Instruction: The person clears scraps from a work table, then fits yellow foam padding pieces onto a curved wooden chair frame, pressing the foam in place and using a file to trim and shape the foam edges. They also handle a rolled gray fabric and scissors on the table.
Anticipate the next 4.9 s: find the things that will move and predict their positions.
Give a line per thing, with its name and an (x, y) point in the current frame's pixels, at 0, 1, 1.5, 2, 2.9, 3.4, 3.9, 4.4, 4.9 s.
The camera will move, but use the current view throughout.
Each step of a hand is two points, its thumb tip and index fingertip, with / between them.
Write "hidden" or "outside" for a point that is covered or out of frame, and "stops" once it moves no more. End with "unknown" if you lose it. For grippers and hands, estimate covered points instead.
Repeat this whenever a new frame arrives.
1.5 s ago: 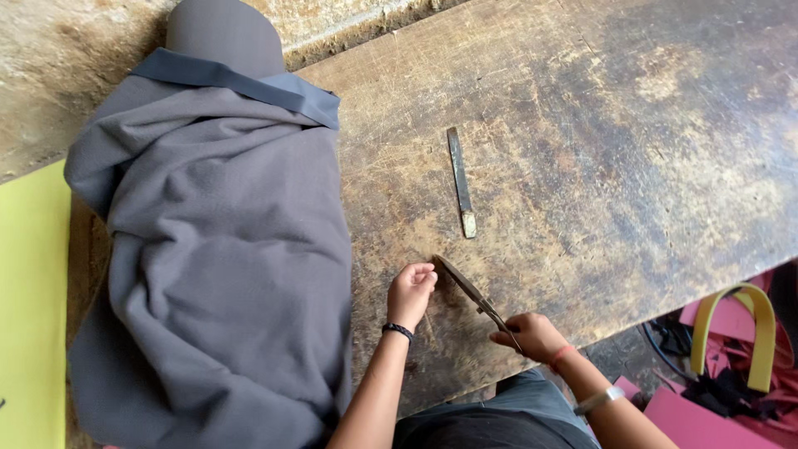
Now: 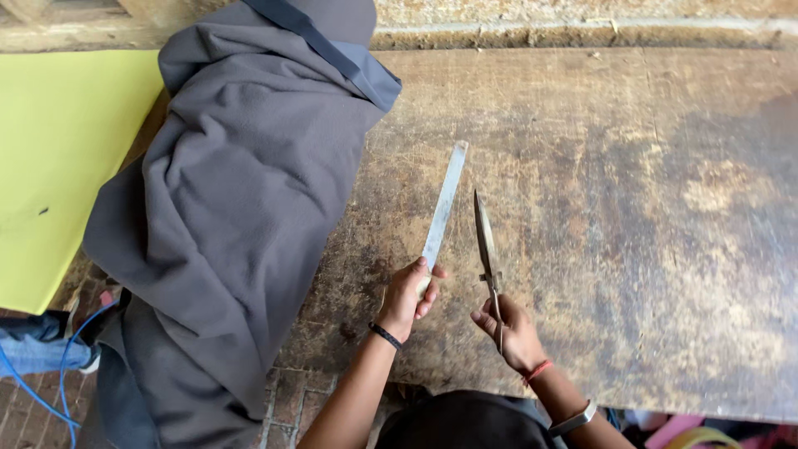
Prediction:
large metal scissors: (489, 264) (494, 255) (473, 236) (459, 237) (453, 251) stops
flat metal file: (443, 215) (407, 247) (392, 250) (385, 261) stops
roll of gray fabric: (237, 237) (237, 237) (237, 237) (237, 237) (237, 237) (237, 237) (185, 257) (200, 221) (226, 226)
left hand: (422, 260)/(443, 279) (398, 283)/(410, 284) (396, 296)/(375, 281) (383, 322)/(373, 312) (231, 401)/(229, 388) (223, 389)/(200, 364) (238, 230)/(198, 190) (164, 198)/(163, 199) (167, 204)/(184, 195)
right hand: (474, 316)/(489, 318) (481, 296)/(512, 297) (465, 271)/(482, 280) (452, 275)/(462, 266) (270, 378)/(274, 356) (289, 325)/(303, 293) (280, 217)/(296, 181) (189, 200)/(201, 164) (161, 199)/(177, 168)

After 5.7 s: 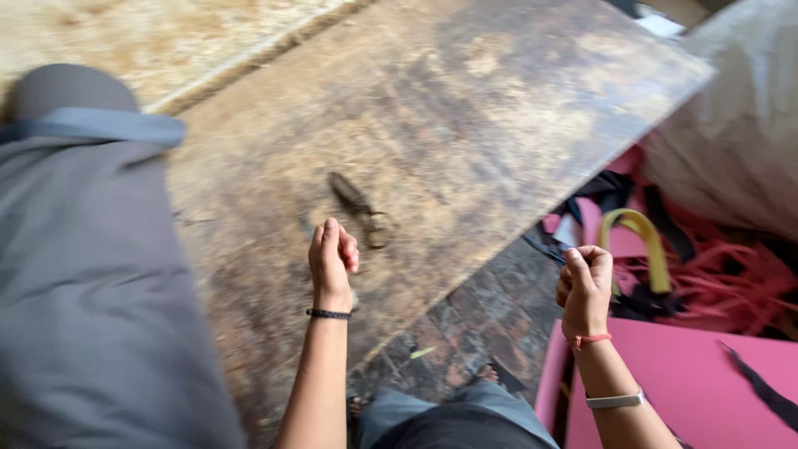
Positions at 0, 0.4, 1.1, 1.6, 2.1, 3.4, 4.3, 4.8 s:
large metal scissors: (359, 210) (359, 210) (359, 210) (359, 210) (359, 210) (359, 210) (334, 198) (264, 239)
flat metal file: (303, 249) (303, 249) (303, 249) (303, 249) (303, 249) (303, 249) (305, 256) (253, 269)
left hand: (327, 218)/(342, 236) (501, 168)/(508, 183) (525, 138)/(525, 145) (500, 129)/(505, 132) (438, 163)/(455, 172) (331, 329)/(299, 341) (326, 295)/(317, 293) (289, 353)/(285, 350)
right hand: (573, 251)/(580, 256) (755, 271)/(759, 271) (636, 170)/(633, 171) (591, 124)/(585, 124) (518, 57)/(524, 61) (407, 167)/(402, 139) (356, 241)/(351, 217) (303, 267)/(295, 253)

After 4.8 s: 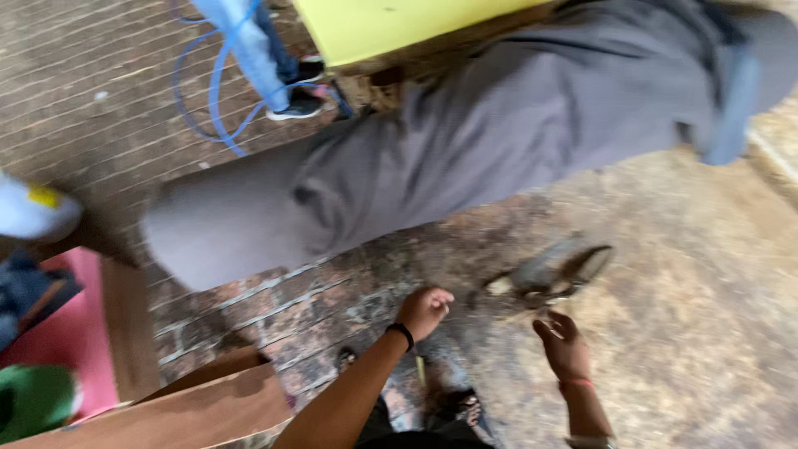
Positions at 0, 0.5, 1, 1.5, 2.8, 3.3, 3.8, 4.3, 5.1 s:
curved wooden panel with yellow foam: (175, 418) (175, 418) (175, 418) (175, 418) (204, 420) outside outside (250, 446) (231, 442)
curved wooden panel with yellow foam: (218, 368) (218, 368) (218, 368) (218, 368) outside outside outside outside outside
left hand: (446, 302)/(449, 295) (230, 308)/(232, 303) (175, 423)/(175, 418) outside outside outside outside outside outside
right hand: (535, 320)/(550, 309) (322, 284)/(324, 271) (200, 337)/(197, 335) (109, 405)/(105, 403) outside outside (11, 411)/(21, 391) outside outside

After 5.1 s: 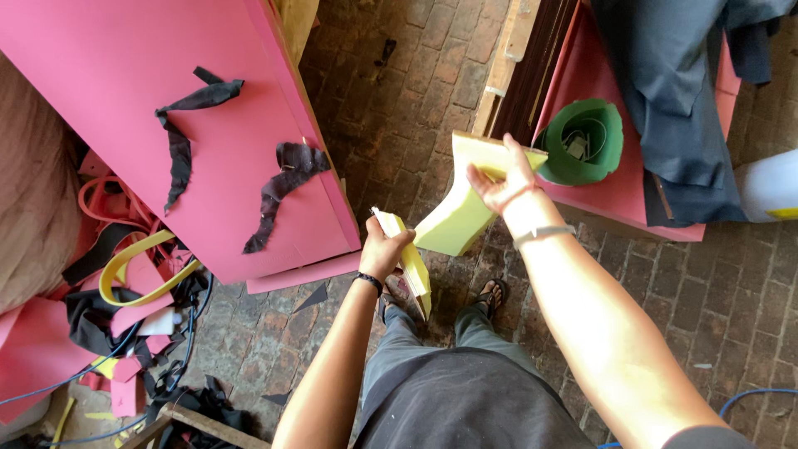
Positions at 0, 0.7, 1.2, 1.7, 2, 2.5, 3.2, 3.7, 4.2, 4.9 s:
curved wooden panel with yellow foam: (409, 264) (421, 261) (414, 287) (473, 226) (469, 217) (453, 206) (438, 231) (460, 226) (459, 209) (505, 178)
curved wooden panel with yellow foam: (474, 193) (500, 169) stops
left hand: (411, 231)/(385, 221) (421, 235)/(402, 223) (452, 224)/(464, 198) (428, 236)/(423, 220) (422, 250)/(416, 234) (423, 255)/(419, 240) (406, 254)/(406, 236) (424, 254)/(419, 238) (417, 260)/(407, 243) (326, 277)/(318, 259)
right hand: (508, 137)/(487, 163) (474, 252)/(470, 245) (432, 291)/(426, 272) (498, 222)/(497, 207) (491, 214)/(493, 195) (492, 206)/(505, 193) (451, 241)/(475, 209) (484, 223)/(501, 196) (486, 195)/(498, 159) (341, 221)/(334, 198)

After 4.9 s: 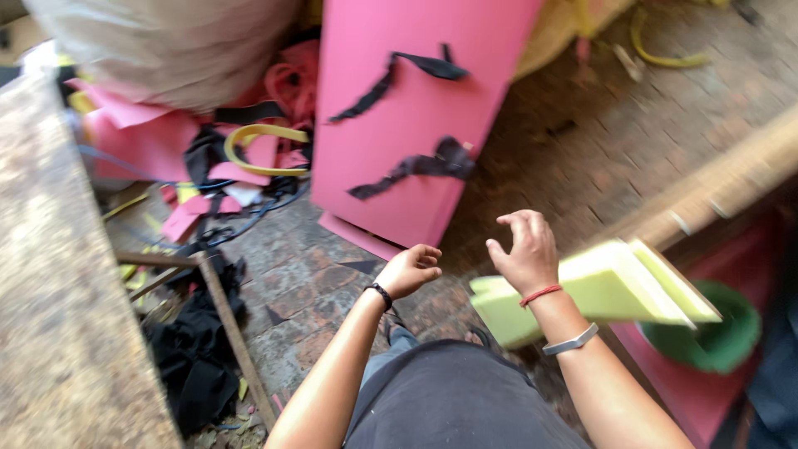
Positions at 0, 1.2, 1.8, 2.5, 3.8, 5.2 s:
left hand: (438, 272)/(437, 254) (145, 202)/(145, 199) (35, 215)/(40, 214) outside/(2, 257) outside outside
right hand: (491, 243)/(503, 222) (138, 142)/(127, 126) (72, 166)/(73, 161) outside (22, 397)/(32, 401) outside

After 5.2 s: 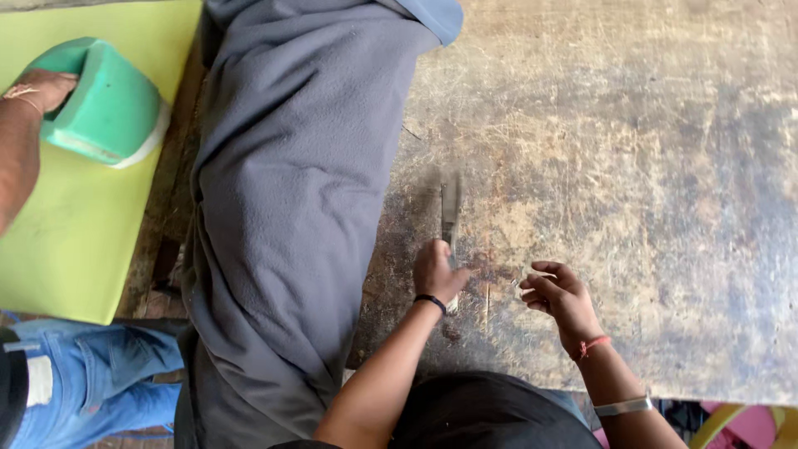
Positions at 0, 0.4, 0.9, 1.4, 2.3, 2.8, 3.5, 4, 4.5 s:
large metal scissors: (449, 224) (415, 233) (421, 256) stops
flat metal file: (453, 299) (453, 299) (507, 304) (486, 331) (466, 298) stops
left hand: (452, 268)/(446, 258) (425, 277)/(416, 259) (457, 288)/(450, 269) (449, 322)/(434, 307) (527, 310)/(527, 306) outside outside outside outside
right hand: (535, 277)/(534, 265) (538, 302)/(531, 296) (626, 422)/(616, 412) (629, 443)/(619, 433) (614, 403)/(605, 394) outside/(677, 445) outside outside outside

